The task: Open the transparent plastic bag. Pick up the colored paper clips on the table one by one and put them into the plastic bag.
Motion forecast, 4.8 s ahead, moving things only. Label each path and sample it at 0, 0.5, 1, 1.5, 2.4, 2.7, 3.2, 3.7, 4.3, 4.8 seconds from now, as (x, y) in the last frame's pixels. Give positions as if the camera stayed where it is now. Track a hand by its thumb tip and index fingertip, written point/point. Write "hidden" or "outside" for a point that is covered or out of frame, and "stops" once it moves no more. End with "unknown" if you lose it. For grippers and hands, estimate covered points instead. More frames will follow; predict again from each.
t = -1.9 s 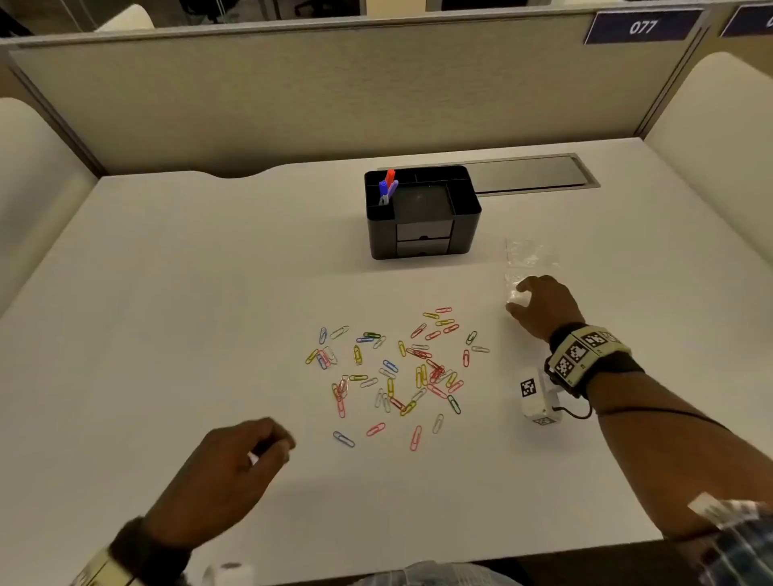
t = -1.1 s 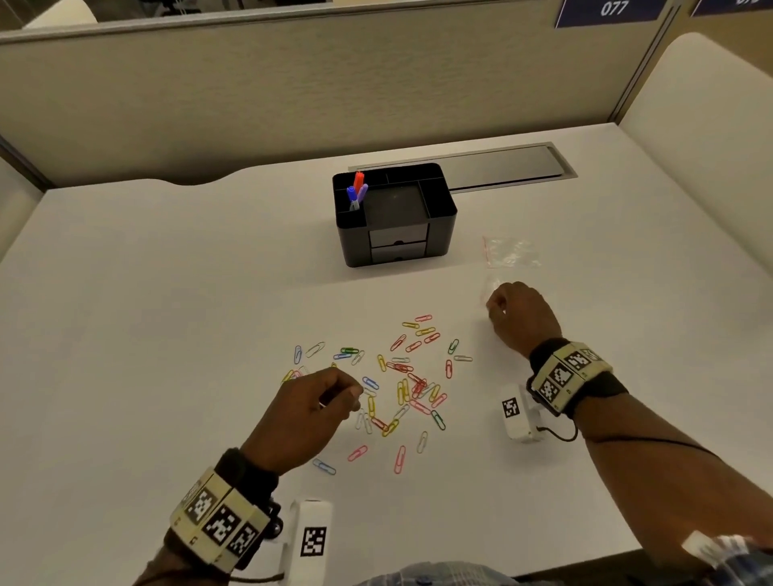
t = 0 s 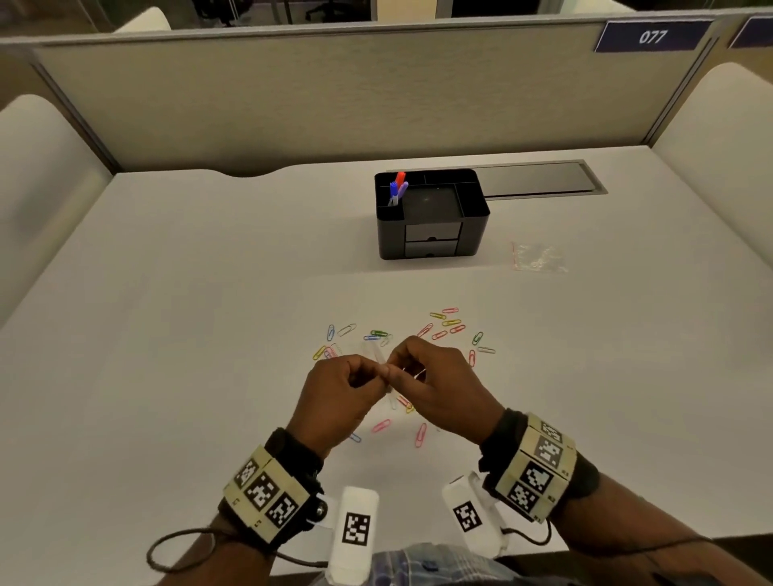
small transparent plastic bag: (379, 356) (376, 364) (369, 349) (381, 390) (374, 410) (376, 415) (372, 411) (350, 408) stops
left hand: (388, 370)/(392, 374) (372, 373)/(364, 388) (382, 367)/(373, 370) (410, 415)/(394, 353) (405, 437)/(392, 382) (412, 436)/(401, 385) (403, 428)/(385, 397) (375, 424)/(363, 390) stops
right hand: (381, 367)/(386, 367) (386, 367)/(394, 362) (384, 360)/(365, 352) (383, 399)/(377, 399) (397, 413)/(378, 426) (400, 412)/(382, 432) (399, 406)/(375, 424) (462, 358)/(458, 359) (422, 354)/(425, 336) (431, 357)/(430, 356)

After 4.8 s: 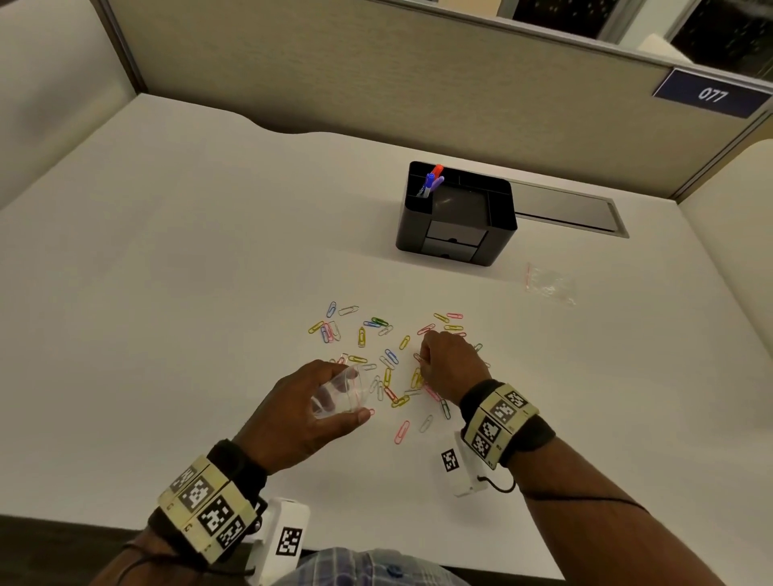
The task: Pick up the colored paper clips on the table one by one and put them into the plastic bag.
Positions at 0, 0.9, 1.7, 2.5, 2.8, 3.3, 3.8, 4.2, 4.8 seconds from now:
small transparent plastic bag: (339, 394) (350, 394) (352, 399) (337, 392) (338, 392) (347, 394) (358, 408) (359, 412) (349, 402)
bunch of red paper clips: (434, 378) (434, 378) (434, 378) (434, 378) (430, 386) (425, 371) (384, 407) (375, 414) hidden
red paper clip: (423, 356) (391, 376) (375, 385) hidden hidden hidden hidden hidden hidden
left hand: (365, 415)/(357, 372) (378, 419)/(362, 369) (379, 425)/(364, 370) (364, 416)/(354, 365) (366, 416)/(353, 364) (374, 420)/(361, 368) (387, 436)/(372, 377) (388, 440)/(372, 376) (374, 428)/(362, 375)
right hand: (427, 357)/(426, 356) (394, 390)/(391, 375) (377, 378)/(378, 369) (431, 387)/(436, 365) (426, 382)/(428, 379) (421, 376)/(421, 371) (381, 406)/(380, 403) (378, 403)/(376, 398) (459, 378)/(457, 377)

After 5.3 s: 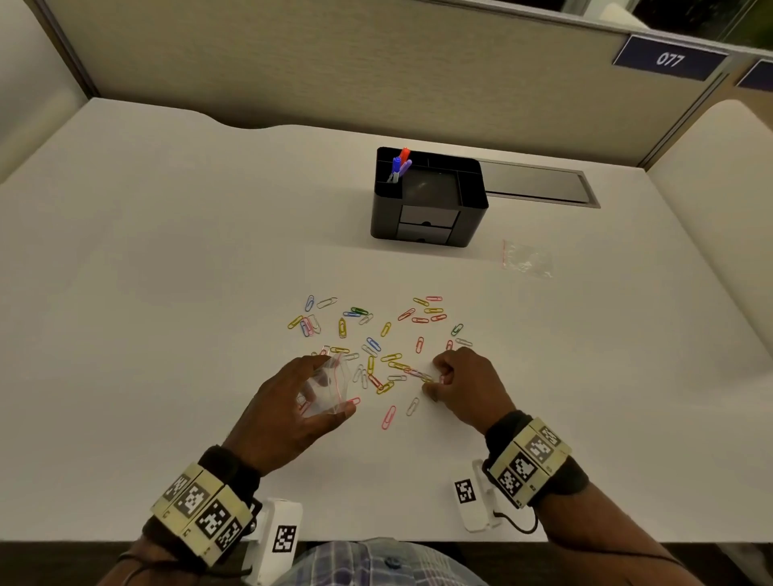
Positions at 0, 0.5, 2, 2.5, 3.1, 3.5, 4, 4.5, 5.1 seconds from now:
small transparent plastic bag: (322, 388) (324, 388) (334, 395) (336, 397) (320, 394) (324, 397) (321, 399) (320, 398) (335, 401)
left hand: (354, 409)/(337, 356) (350, 412)/(334, 358) (362, 419)/(346, 363) (364, 422)/(350, 364) (350, 416)/(332, 358) (352, 421)/(335, 362) (348, 420)/(332, 363) (348, 419)/(330, 362) (364, 427)/(347, 369)
right hand: (423, 382)/(435, 363) (414, 374)/(418, 375) (361, 376)/(363, 372) (357, 382)/(355, 385) (449, 392)/(456, 380) (400, 395)/(408, 373) (374, 390)/(389, 359) (410, 377)/(410, 376) (358, 395)/(357, 387)

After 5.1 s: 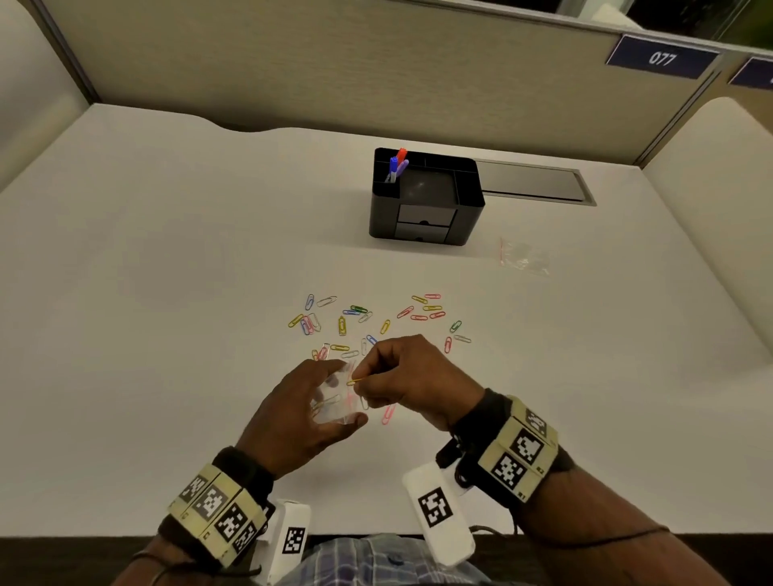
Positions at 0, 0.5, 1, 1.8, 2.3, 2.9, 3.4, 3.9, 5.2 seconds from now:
small transparent plastic bag: (336, 396) (337, 400) (334, 398) (336, 399) (337, 395) (327, 390) (311, 387) (307, 387) (314, 389)
pink paper clip: (432, 296) (432, 296) (432, 296) (432, 296) (432, 296) (432, 296) (432, 296) (431, 299) (375, 340)
left hand: (364, 421)/(347, 365) (365, 425)/(348, 368) (365, 421)/(348, 369) (369, 421)/(352, 367) (359, 413)/(352, 364) (351, 402)/(347, 363) (338, 398)/(331, 359) (333, 394)/(325, 364) (348, 403)/(331, 357)
right hand: (358, 389)/(357, 381) (357, 387)/(354, 384) (359, 387)/(345, 377) (351, 388)/(356, 398) (356, 389)/(366, 394) (373, 340)/(371, 354) (448, 314)/(448, 301) (434, 309)/(432, 301) (379, 353)/(378, 350)

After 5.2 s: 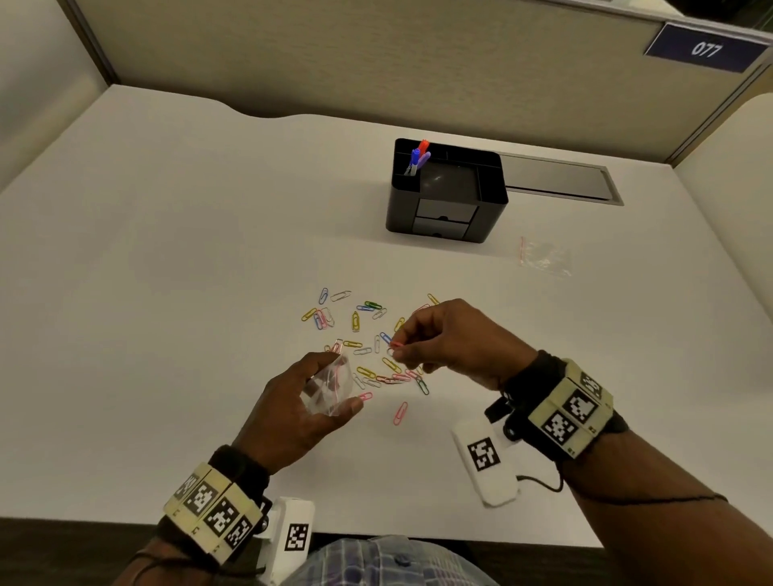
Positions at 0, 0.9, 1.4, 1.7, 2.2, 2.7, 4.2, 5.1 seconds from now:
small transparent plastic bag: (327, 388) (335, 395) (330, 391) (330, 393) (325, 397) (331, 394) (337, 404) (335, 409)
pink paper clip: (395, 346) (342, 385) hidden hidden hidden hidden hidden hidden
left hand: (362, 405)/(345, 355) (373, 409)/(360, 368) (371, 408)/(348, 359) (362, 412)/(346, 361) (360, 411)/(343, 365) (366, 410)/(346, 364) (375, 420)/(369, 380) (368, 431)/(357, 383)
right hand: (394, 354)/(393, 351) (343, 381)/(349, 374) (437, 329)/(434, 330) (489, 330)/(482, 323) (480, 340)/(476, 335) (477, 346)/(482, 349) (340, 404)/(339, 404) (479, 339)/(470, 335)

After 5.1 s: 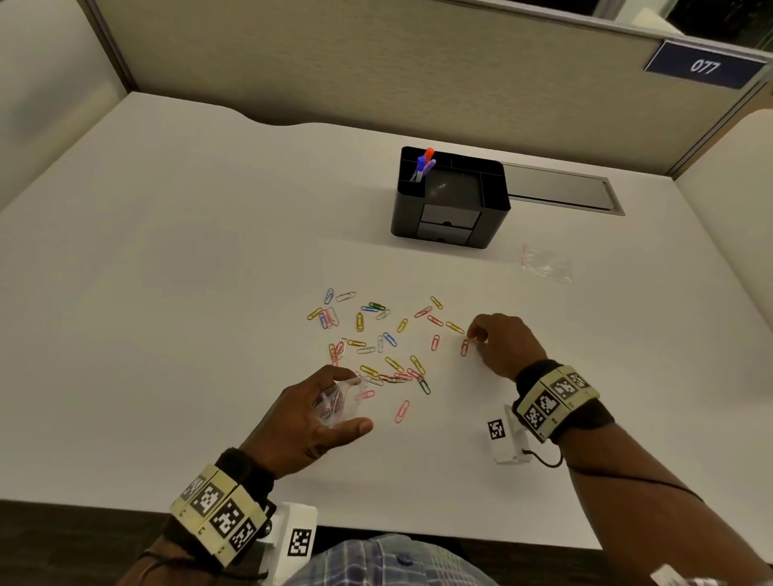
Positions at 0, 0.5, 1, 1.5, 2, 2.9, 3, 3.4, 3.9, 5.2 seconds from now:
small transparent plastic bag: (339, 401) (341, 397) (334, 396) (334, 394) (331, 393) (331, 394) (331, 394) (331, 396) (335, 401) (331, 386)
red paper clip: (465, 347) (465, 353) (461, 319) (453, 329) hidden hidden hidden (391, 372) (352, 395) hidden
left hand: (371, 421)/(361, 378) (371, 422)/(361, 376) (362, 420)/(355, 375) (363, 415)/(354, 372) (359, 414)/(351, 371) (359, 417)/(350, 371) (357, 416)/(348, 371) (360, 413)/(350, 379) (370, 424)/(353, 386) (362, 401)/(358, 360)
right hand: (480, 342)/(472, 338) (469, 358)/(476, 354) (458, 328)/(458, 317) (447, 331)/(463, 324) (455, 324)/(463, 321) (457, 338)/(465, 338) (457, 339)/(462, 339) (393, 372)/(395, 369) (349, 396)/(350, 390) (334, 369)/(336, 389)

